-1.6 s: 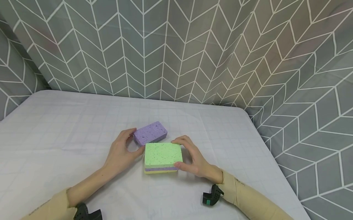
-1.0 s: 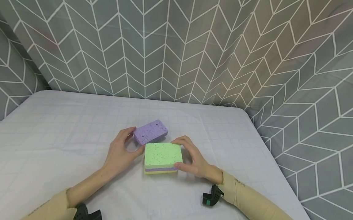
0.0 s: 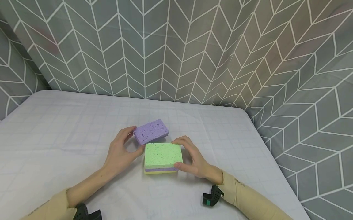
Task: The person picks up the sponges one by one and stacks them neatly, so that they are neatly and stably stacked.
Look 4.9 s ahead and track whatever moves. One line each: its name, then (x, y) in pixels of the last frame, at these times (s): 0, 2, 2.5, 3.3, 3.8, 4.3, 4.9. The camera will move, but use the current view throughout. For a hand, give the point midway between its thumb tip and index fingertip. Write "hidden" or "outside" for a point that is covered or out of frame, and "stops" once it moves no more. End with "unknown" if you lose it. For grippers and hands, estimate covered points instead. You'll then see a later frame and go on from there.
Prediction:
purple sponge: (151, 132) (152, 132) (152, 131) (151, 129) (152, 130) (155, 134) (157, 138)

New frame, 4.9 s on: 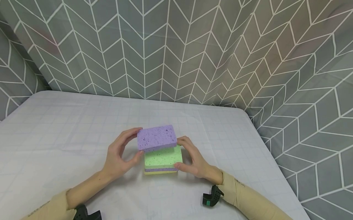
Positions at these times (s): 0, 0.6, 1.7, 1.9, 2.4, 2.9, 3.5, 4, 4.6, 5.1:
purple sponge: (157, 138) (158, 143) (160, 148) (161, 149) (161, 150) (162, 150) (164, 152) stops
left hand: (137, 142) (138, 144) (140, 148) (140, 149) (142, 150) (143, 151) (144, 153) stops

